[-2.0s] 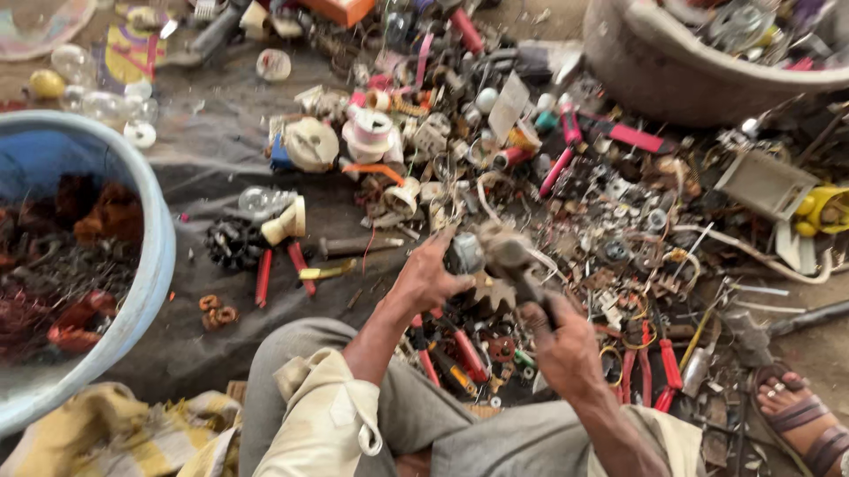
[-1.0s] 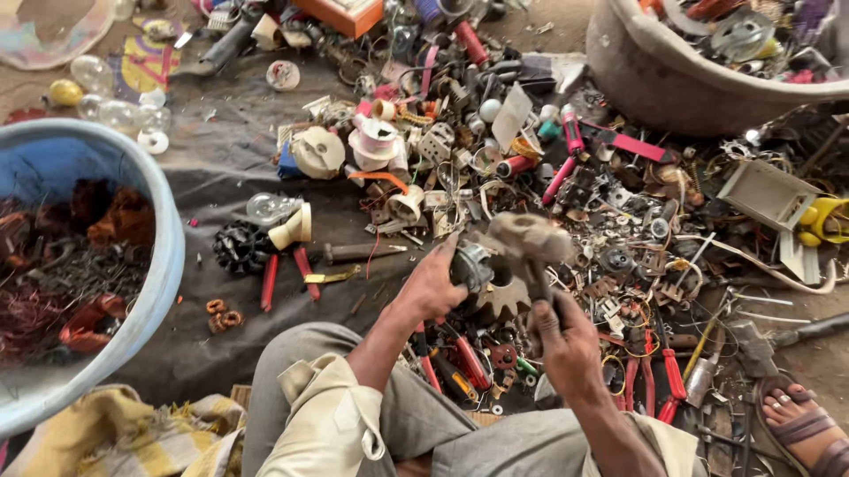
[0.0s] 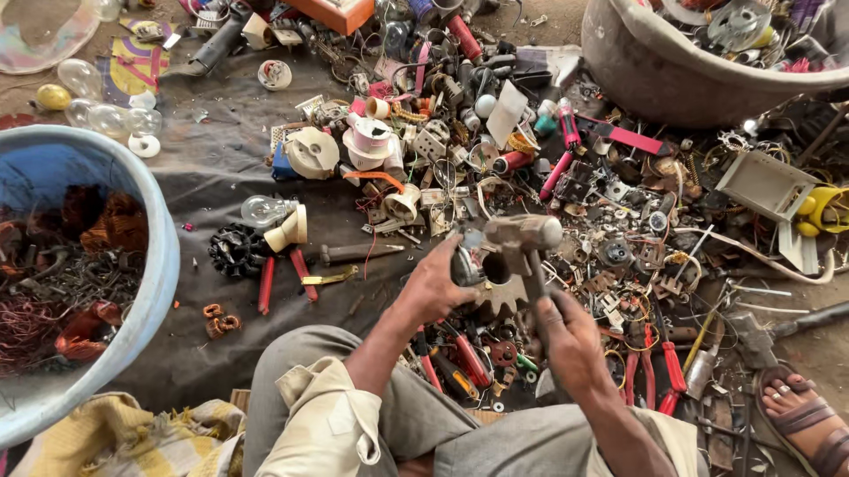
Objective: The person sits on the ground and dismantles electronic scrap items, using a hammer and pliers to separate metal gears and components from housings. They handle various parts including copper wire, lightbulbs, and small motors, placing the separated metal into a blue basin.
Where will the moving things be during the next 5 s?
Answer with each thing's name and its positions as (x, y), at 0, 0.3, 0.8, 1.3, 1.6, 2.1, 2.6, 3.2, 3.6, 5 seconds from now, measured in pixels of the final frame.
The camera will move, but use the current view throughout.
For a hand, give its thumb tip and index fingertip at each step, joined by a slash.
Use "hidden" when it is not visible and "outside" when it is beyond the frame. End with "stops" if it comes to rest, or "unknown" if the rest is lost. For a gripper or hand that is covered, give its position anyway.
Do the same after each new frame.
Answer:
hammer: (532, 262) (535, 261) (517, 272) (510, 279) (501, 283) (512, 274) (528, 272) (553, 266) (542, 266) (560, 272)
small round metal motor assembly: (464, 264) (461, 258) (463, 257) (452, 263) (459, 265) (461, 252) (470, 255) (471, 247) (464, 256) (463, 250)
left hand: (479, 296)/(463, 238) (472, 286)/(465, 232) (474, 291)/(462, 228) (463, 284)/(447, 225) (470, 293)/(472, 226) (461, 275)/(457, 229) (454, 260)/(453, 250) (451, 257)/(450, 250) (449, 257)/(445, 247) (450, 239)/(460, 236)
right hand: (543, 302)/(528, 303) (545, 300)/(531, 312) (521, 315)/(519, 322) (517, 313)/(520, 303) (508, 312)/(511, 312) (518, 310)/(512, 306) (532, 312)/(524, 309) (544, 312)/(551, 291) (544, 308)/(542, 300) (512, 281)/(506, 282)

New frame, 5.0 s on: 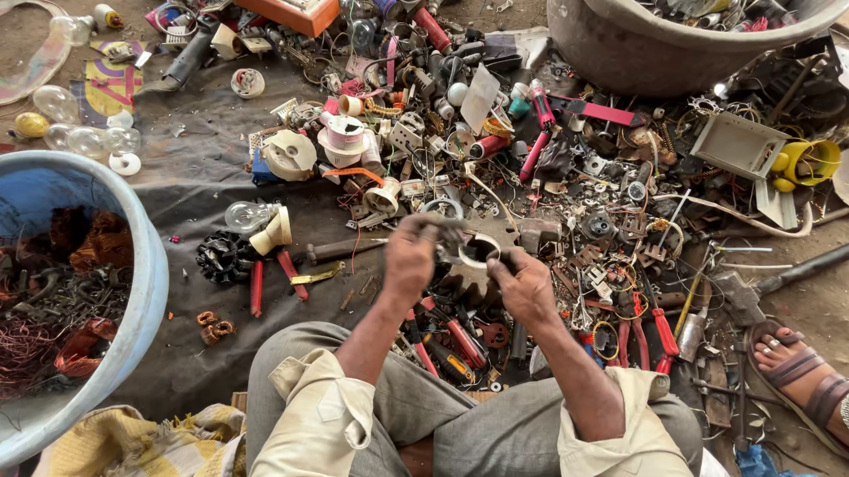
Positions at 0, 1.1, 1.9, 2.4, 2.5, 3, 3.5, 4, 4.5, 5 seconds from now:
small round metal motor assembly: (444, 235) (418, 249) (442, 255) (402, 235) (404, 235) (413, 232) (421, 235) (419, 239) (408, 234) (426, 230)
dark cylindrical motor housing: (479, 250) (510, 273) (514, 272) (596, 216) (611, 207) (673, 165) (734, 172) hidden hidden hidden
left hand: (431, 225)/(440, 221) (414, 222)/(420, 225) (453, 240)/(453, 233) (395, 210)/(404, 220) (392, 211)/(403, 222) (404, 211)/(415, 220) (411, 214)/(420, 222) (411, 217)/(424, 218) (391, 212)/(397, 211) (413, 219)/(420, 213)
right hand: (496, 261)/(491, 263) (524, 245)/(494, 248) (539, 238)/(501, 247) (453, 244)/(467, 220) (435, 236)/(453, 209) (695, 168)/(690, 172) (752, 177)/(760, 174) (498, 189)/(510, 148) (441, 285)/(428, 261) (481, 241)/(481, 223)

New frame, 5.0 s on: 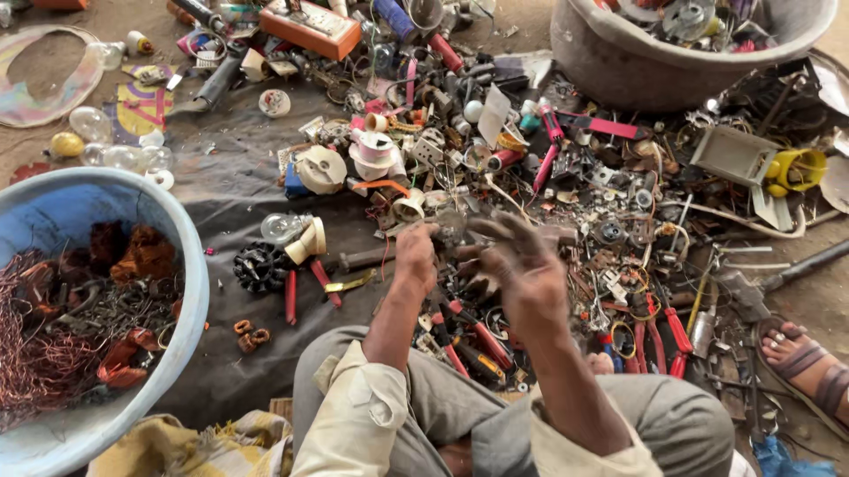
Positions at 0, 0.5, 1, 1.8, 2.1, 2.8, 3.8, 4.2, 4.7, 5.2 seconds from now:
small round metal motor assembly: (447, 231) (482, 250) (492, 255) (494, 256) (492, 258) (491, 253) (485, 256) (490, 251) (493, 254) (483, 249)
left hand: (435, 221)/(441, 215) (475, 241)/(487, 241) (484, 245)/(488, 242) (483, 246)/(485, 241) (480, 244)/(489, 240) (480, 241)/(483, 243) (477, 237)/(481, 254) (482, 238)/(485, 249) (487, 243)/(488, 255) (471, 231)/(475, 242)
right hand: (515, 236)/(513, 220) (495, 267)/(496, 251) (511, 261)/(502, 257) (519, 259)/(504, 255) (511, 264)/(505, 257) (506, 267)/(518, 247) (489, 277)/(496, 243) (497, 270)/(502, 242) (500, 267)/(501, 242) (491, 273)/(494, 242)

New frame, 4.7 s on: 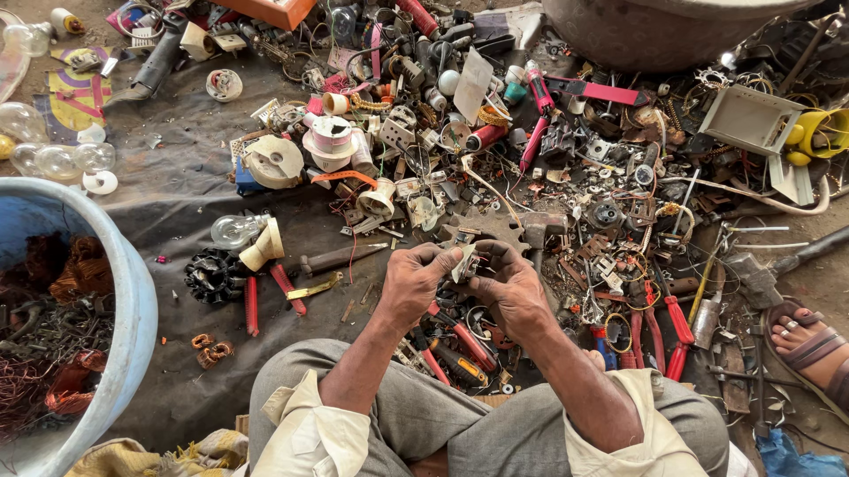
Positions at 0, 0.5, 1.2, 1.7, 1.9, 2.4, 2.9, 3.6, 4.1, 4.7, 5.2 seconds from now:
small round metal motor assembly: (464, 262) (454, 257) (454, 267) (455, 268) (456, 269) (454, 272) (461, 271) (420, 233) (388, 245) (387, 251) (384, 252)
black and orange screwdriver: (460, 366) (460, 366) (460, 366) (460, 366) (460, 366) (460, 366) (460, 366) (460, 366) (460, 366) (461, 351) (462, 338)
red-handled tool: (471, 344) (471, 344) (471, 344) (471, 344) (471, 344) (471, 344) (471, 344) (471, 344) (463, 321) stops
left hand: (456, 253)/(459, 264) (440, 237)/(446, 249) (446, 248)/(450, 261) (450, 259)/(459, 271) (449, 255)/(460, 273) (446, 250)/(463, 261) (456, 244)/(475, 245) (420, 218)/(423, 220) (371, 213)/(382, 218) (372, 221)/(389, 227) (374, 235)/(387, 229)
right hand: (472, 278)/(475, 248) (463, 284)/(468, 248) (457, 287)/(461, 259) (466, 279)/(464, 258) (467, 277)/(467, 261) (464, 279)/(468, 273) (471, 269)/(462, 275) (465, 290)/(464, 281) (458, 320)/(482, 315) (455, 369)/(465, 342) (484, 341)/(491, 326)

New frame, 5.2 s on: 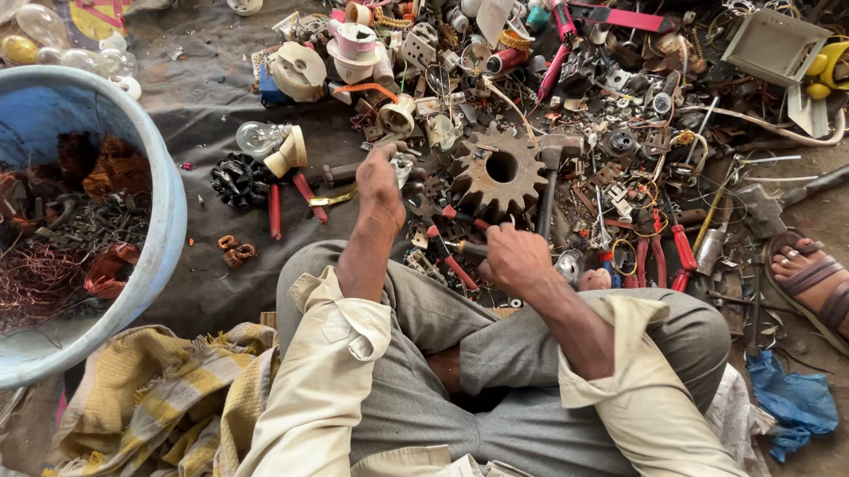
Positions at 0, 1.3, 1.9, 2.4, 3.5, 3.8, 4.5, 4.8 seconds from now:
small round metal motor assembly: (401, 168) (410, 163) (414, 168) (428, 164) (436, 168) stops
green-handled screwdriver: hidden hidden (652, 155) (465, 202) (459, 196) (461, 197) (471, 201) (473, 203)
black and orange screwdriver: (474, 249) (471, 283) stops
left hand: (391, 150)/(404, 144) (399, 131)/(416, 138) (411, 139)/(424, 146) (415, 127)/(433, 141) (425, 135)/(444, 146) (427, 134)/(447, 146) (424, 136)/(450, 151) (425, 137)/(453, 150)
right hand: (493, 260)/(500, 247) (543, 239)/(546, 242) (644, 175)/(648, 166) (479, 213)/(468, 211) (469, 200)/(458, 223) (473, 197)/(458, 219) (464, 209)/(471, 197) (473, 205)/(478, 196)

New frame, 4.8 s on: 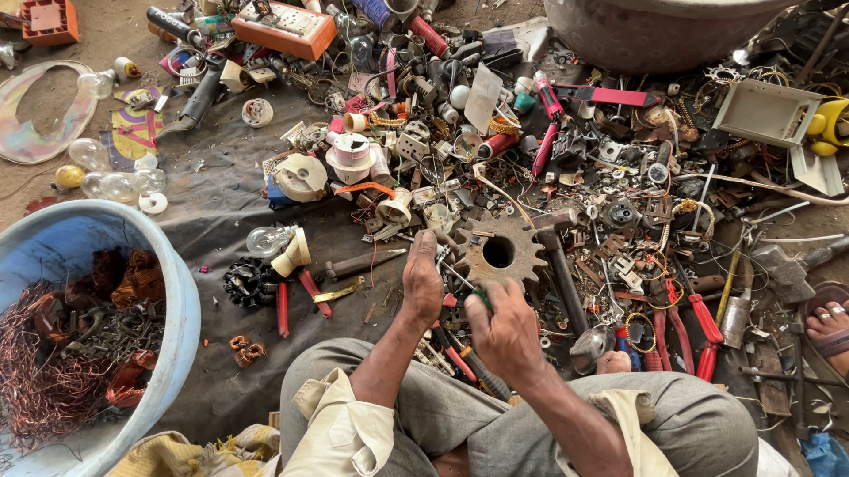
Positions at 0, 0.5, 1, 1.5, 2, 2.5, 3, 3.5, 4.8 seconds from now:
small round metal motor assembly: (442, 260) (444, 260) (444, 260) (446, 259) (448, 259) (462, 266) (464, 267) (442, 266) (448, 261)
green-handled screwdriver: (476, 291) (478, 291) (479, 288) (483, 289) (490, 291) (483, 289) (476, 286) (469, 283) (472, 275)
left hand: (422, 233)/(451, 243) (426, 235)/(452, 245) (427, 234)/(453, 245) (428, 236)/(454, 247) (430, 236)/(455, 247) (456, 248)/(470, 254) (453, 248)/(474, 253) (437, 238)/(445, 239) (445, 247)/(455, 248)
right hand: (475, 295)/(480, 284) (472, 294)/(484, 279) (472, 293)/(483, 278) (477, 294)/(492, 285) (476, 289)/(493, 286) (470, 277)/(467, 280) (473, 277)/(471, 273) (471, 290)/(461, 283) (483, 295)/(480, 278)

